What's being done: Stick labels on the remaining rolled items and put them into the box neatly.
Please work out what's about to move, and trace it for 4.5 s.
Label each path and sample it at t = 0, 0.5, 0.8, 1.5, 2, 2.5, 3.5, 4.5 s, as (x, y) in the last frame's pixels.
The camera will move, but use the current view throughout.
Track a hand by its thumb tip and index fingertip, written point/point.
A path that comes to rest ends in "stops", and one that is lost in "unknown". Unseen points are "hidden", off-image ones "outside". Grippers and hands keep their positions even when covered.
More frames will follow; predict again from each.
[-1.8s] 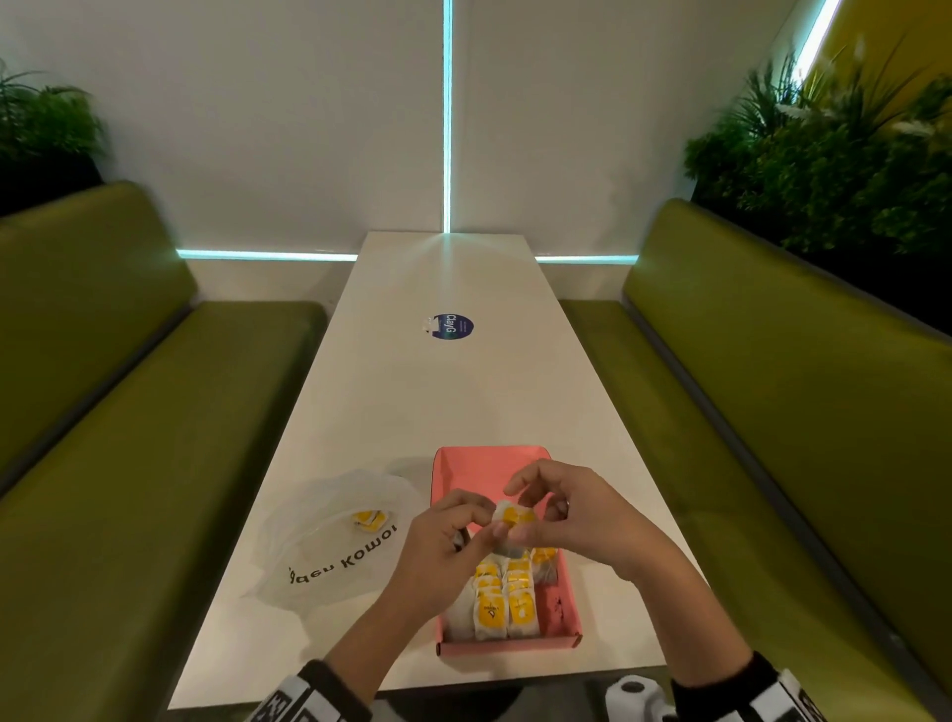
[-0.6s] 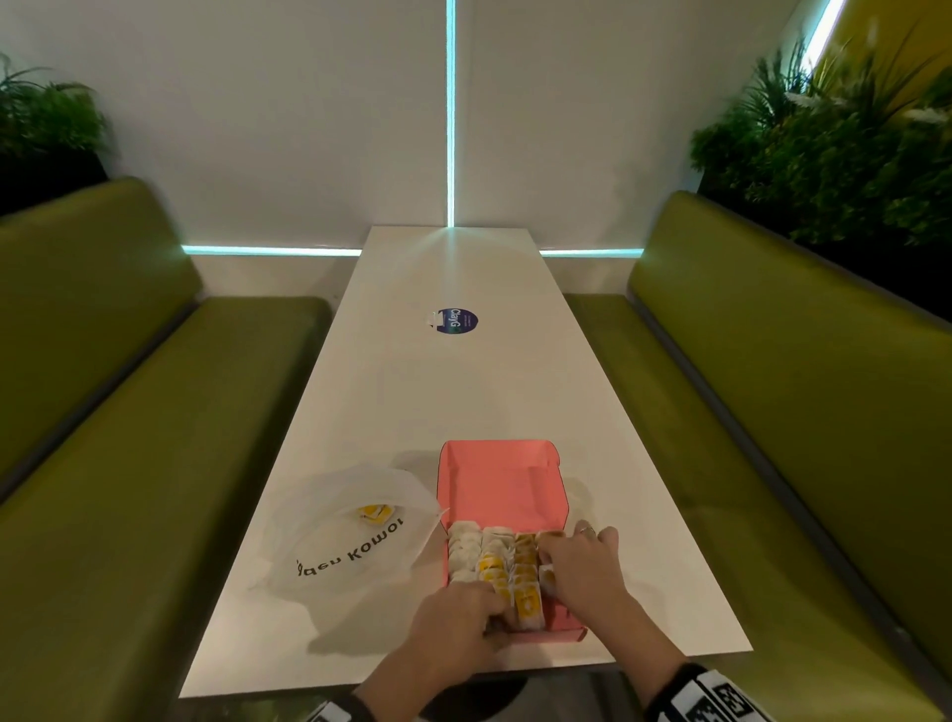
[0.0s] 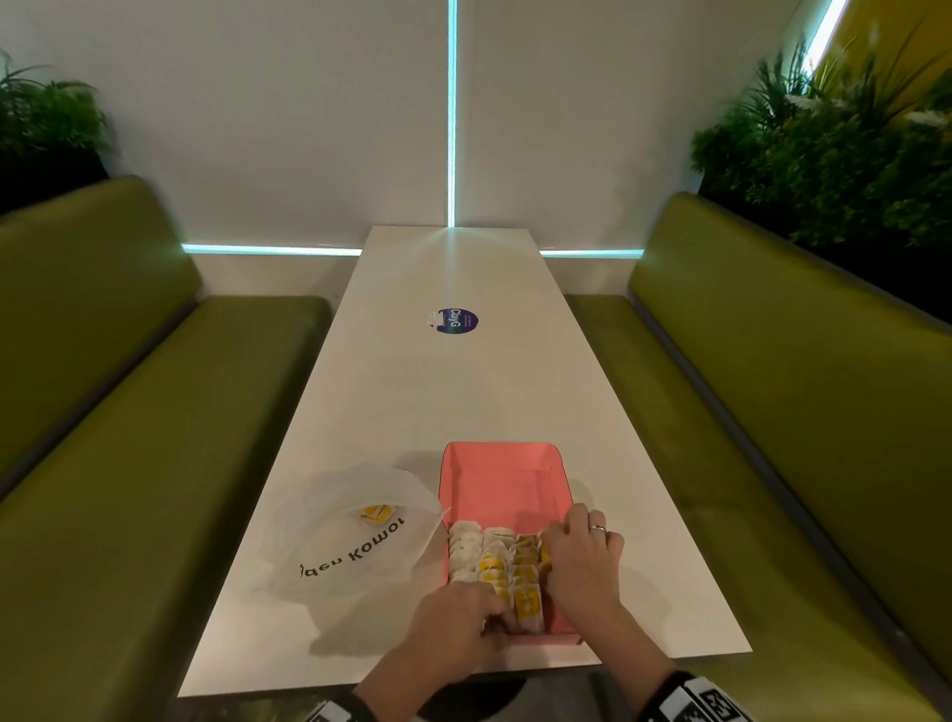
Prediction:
white tea bag with yellow label: hidden hidden hidden hidden (480, 553) (504, 524) (524, 510) (510, 529)
left hand: (511, 621)/(526, 610) (515, 622)/(524, 608) (514, 620)/(521, 610) (478, 578)/(495, 545) (488, 519)/(492, 491) (482, 495)/(506, 502) (470, 499)/(483, 495) (503, 516)/(507, 518)
right hand: (554, 588)/(552, 559) (558, 556)/(556, 558) (548, 572)/(541, 571) (560, 572)/(549, 566) (486, 557)/(501, 534) (525, 505)/(520, 505) (533, 488)/(550, 500) (516, 498)/(520, 493)

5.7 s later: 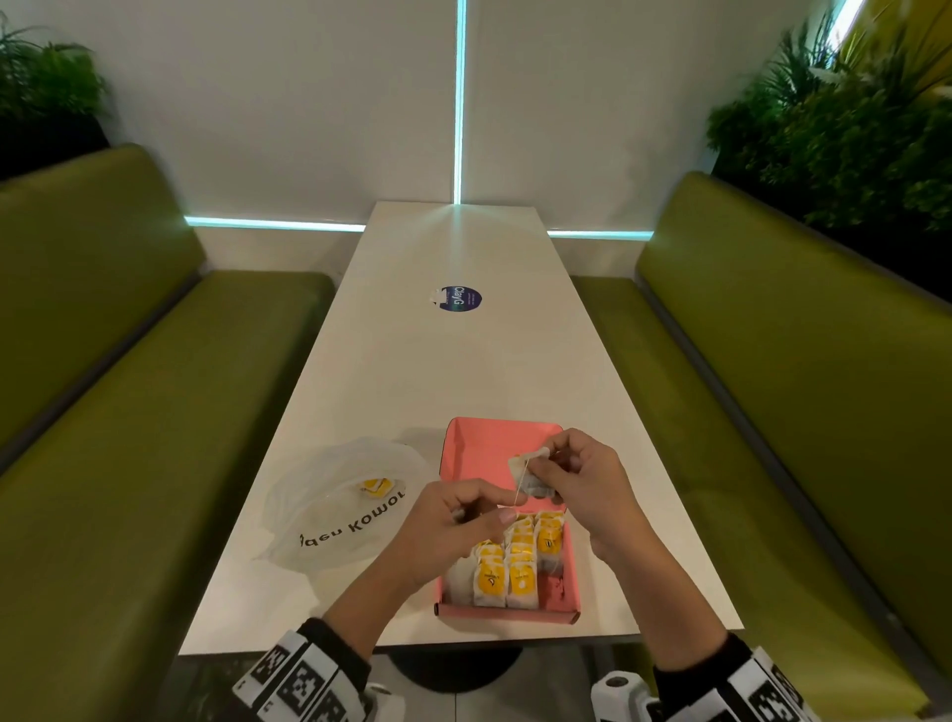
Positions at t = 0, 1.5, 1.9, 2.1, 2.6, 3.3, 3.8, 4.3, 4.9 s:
white tea bag with yellow label: (531, 473) (500, 464) (511, 468) (507, 480) (524, 487) (553, 552) (550, 554) stops
left hand: (508, 510)/(525, 500) (504, 473)/(504, 456) (496, 472)/(499, 456) (521, 494)/(515, 465) (526, 506)/(525, 504) (503, 590)/(516, 573) (501, 602)/(514, 590) stops
right hand: (531, 461)/(537, 460) (516, 440)/(507, 455) (518, 458)/(523, 459) (515, 468)/(518, 468) (513, 509)/(518, 470) (559, 543)/(556, 538) (551, 543)/(539, 551) (566, 526)/(564, 503) (549, 564)/(540, 559)

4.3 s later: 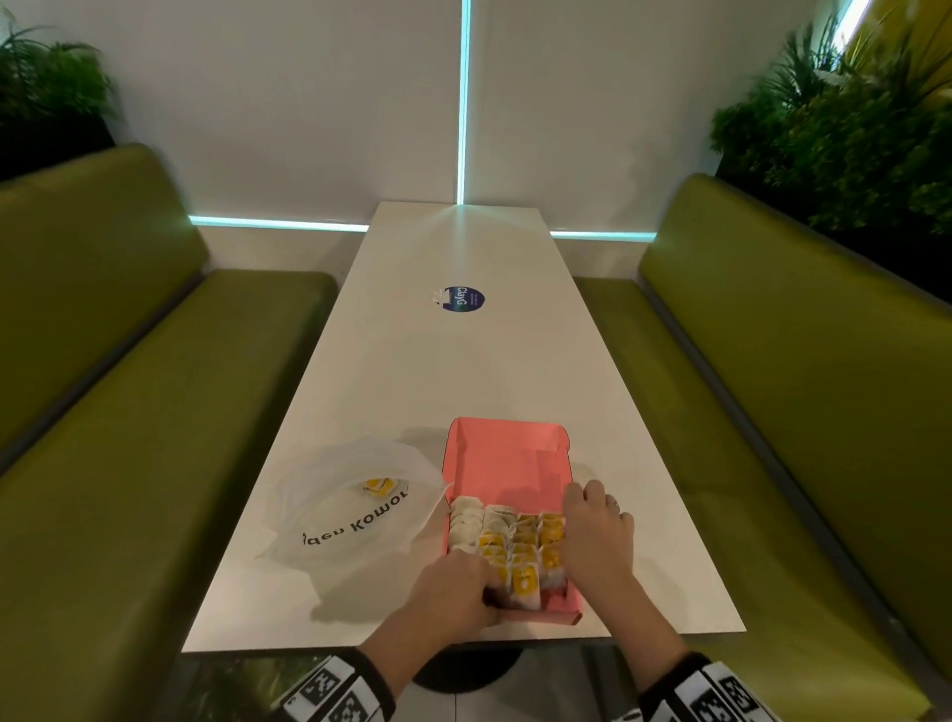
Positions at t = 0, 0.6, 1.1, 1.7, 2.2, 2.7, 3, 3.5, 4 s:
white tea bag with yellow label: hidden hidden hidden (462, 526) (483, 506) (491, 499) (495, 504) (501, 503) (508, 493)
left hand: (505, 599)/(513, 585) (503, 600)/(515, 589) (504, 596)/(515, 586) (455, 461)/(489, 469) (454, 449)/(490, 454) (493, 495)/(489, 496) (504, 507)/(494, 508) (488, 500)/(491, 493) (498, 514)/(486, 481)
right hand: (569, 527)/(567, 504) (551, 564)/(542, 559) (529, 583)/(544, 576) (534, 522)/(532, 530) (498, 495)/(502, 497) (510, 497)/(520, 473) (490, 508)/(504, 490) (498, 506)/(507, 492) (511, 476)/(526, 477)

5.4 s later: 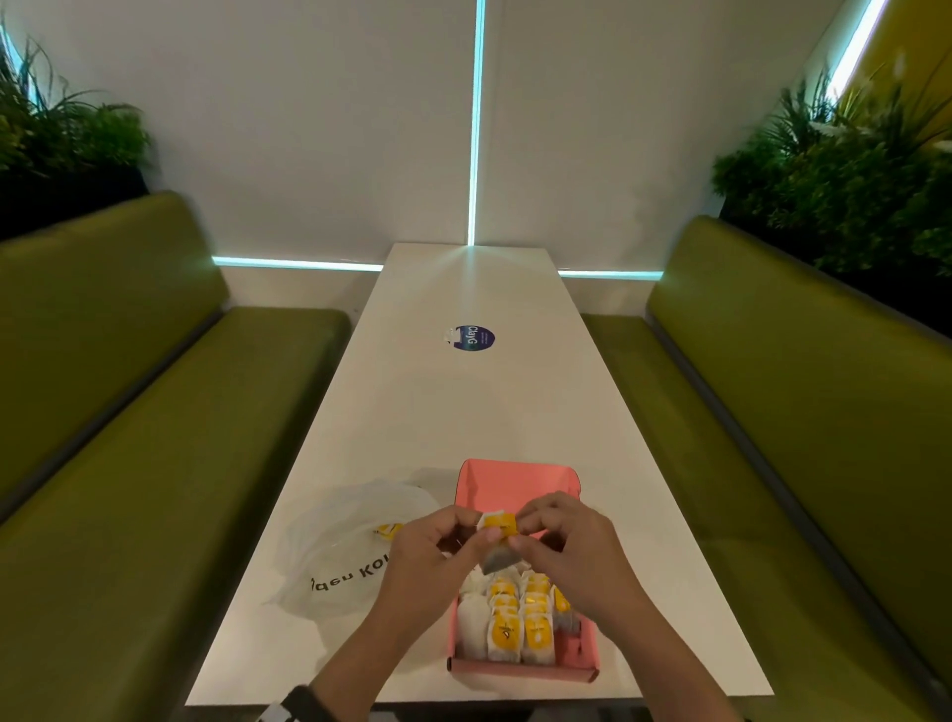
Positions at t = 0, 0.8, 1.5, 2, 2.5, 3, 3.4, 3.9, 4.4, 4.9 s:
white tea bag with yellow label: (498, 537) (509, 534) (498, 534) (508, 546) (535, 563) (574, 611) (562, 634) (565, 618) stops
left hand: (496, 534)/(497, 532) (504, 548)/(499, 536) (487, 524)/(485, 524) (504, 531)/(507, 529) (524, 552)/(524, 536) (518, 660)/(529, 640) (516, 652)/(529, 641) stops
right hand: (505, 539)/(507, 540) (507, 533)/(500, 513) (504, 578)/(510, 551) (503, 575)/(510, 541) (523, 566)/(535, 552) (568, 606)/(556, 600) (567, 602)/(560, 586) (574, 581)/(570, 554) (570, 619)/(555, 619) (563, 616)/(548, 605)

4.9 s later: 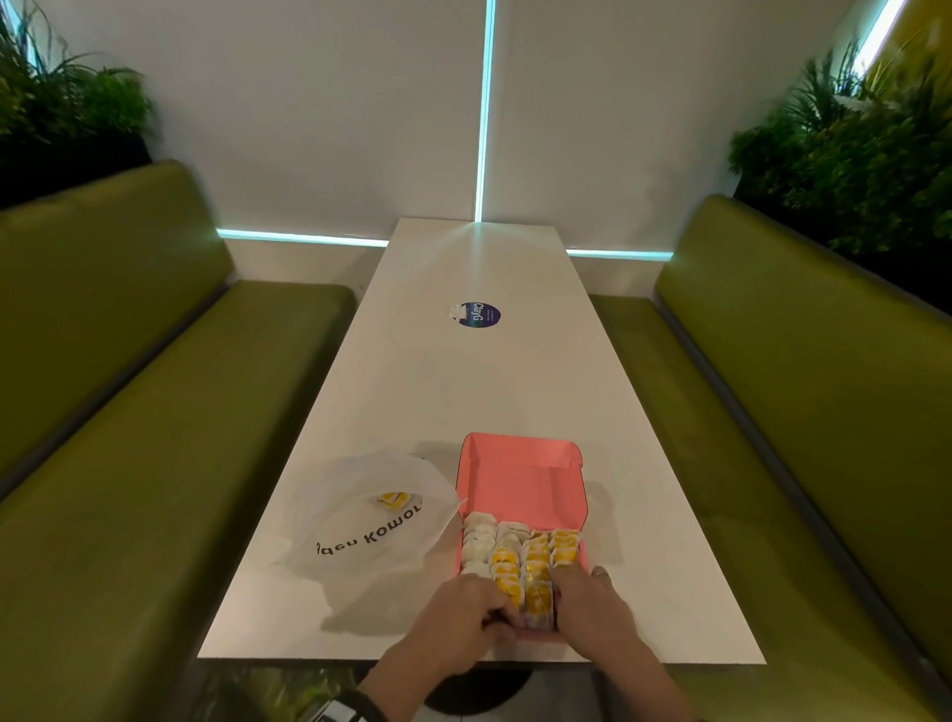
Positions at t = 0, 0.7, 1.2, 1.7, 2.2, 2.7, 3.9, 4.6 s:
translucent printed plastic bag: (370, 515) (362, 515) (382, 511) (397, 534) (393, 540) (391, 543) (388, 519) (388, 477)
bunch of white and yellow tea bags: (394, 500) (394, 500) (394, 500) hidden hidden hidden (390, 536) (560, 503)
left hand: (517, 621)/(529, 613) (339, 515)/(331, 496) (336, 543)/(353, 477) (354, 562)/(371, 481) (360, 562)/(370, 483) (373, 560)/(376, 488) (366, 547)/(363, 471) (433, 509)/(422, 523)
right hand: (563, 584)/(548, 574) (417, 539)/(391, 540) (398, 516)/(399, 506) (394, 560)/(378, 515) (396, 568)/(388, 527) (386, 554)/(385, 542) (401, 531)/(398, 528) (546, 519)/(553, 504)

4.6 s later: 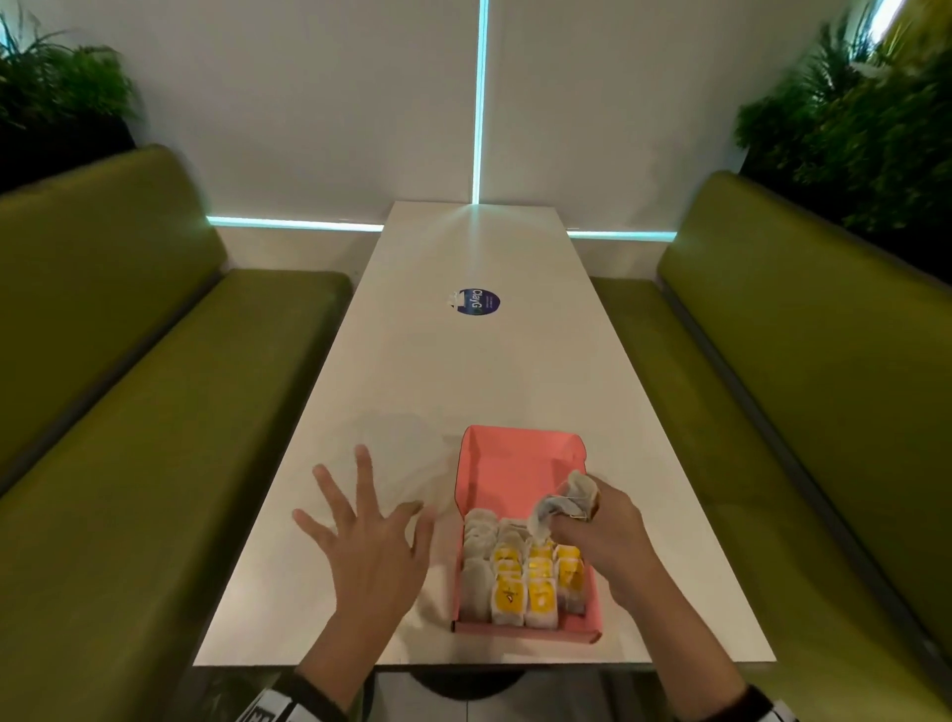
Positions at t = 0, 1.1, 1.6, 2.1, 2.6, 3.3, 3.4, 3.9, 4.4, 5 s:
bunch of white and yellow tea bags: (564, 503) (508, 529) (487, 563) (450, 500) (457, 484) (466, 488) (466, 487) (459, 491) (470, 512) (462, 496)
white tea bag with yellow label: hidden (512, 501) (509, 509) (557, 447) (543, 495) (517, 490) (516, 488) (509, 478) (523, 489) (514, 486)
left hand: (431, 511)/(421, 524) (513, 494)/(540, 504) (503, 480)/(527, 536) (490, 495)/(492, 495) (500, 484)/(505, 449) (519, 480)/(508, 497) (517, 475)/(509, 490) (501, 473)/(498, 465) (517, 498)/(514, 484) (504, 474)/(503, 475)
right hand: (549, 520)/(556, 505) (499, 536)/(498, 440) (533, 487)/(534, 483) (573, 446)/(565, 445) (547, 493)/(538, 493) (512, 525)/(529, 500) (515, 510)/(525, 508) (535, 490)/(530, 508) (527, 494)/(520, 472) (509, 516)/(516, 513)

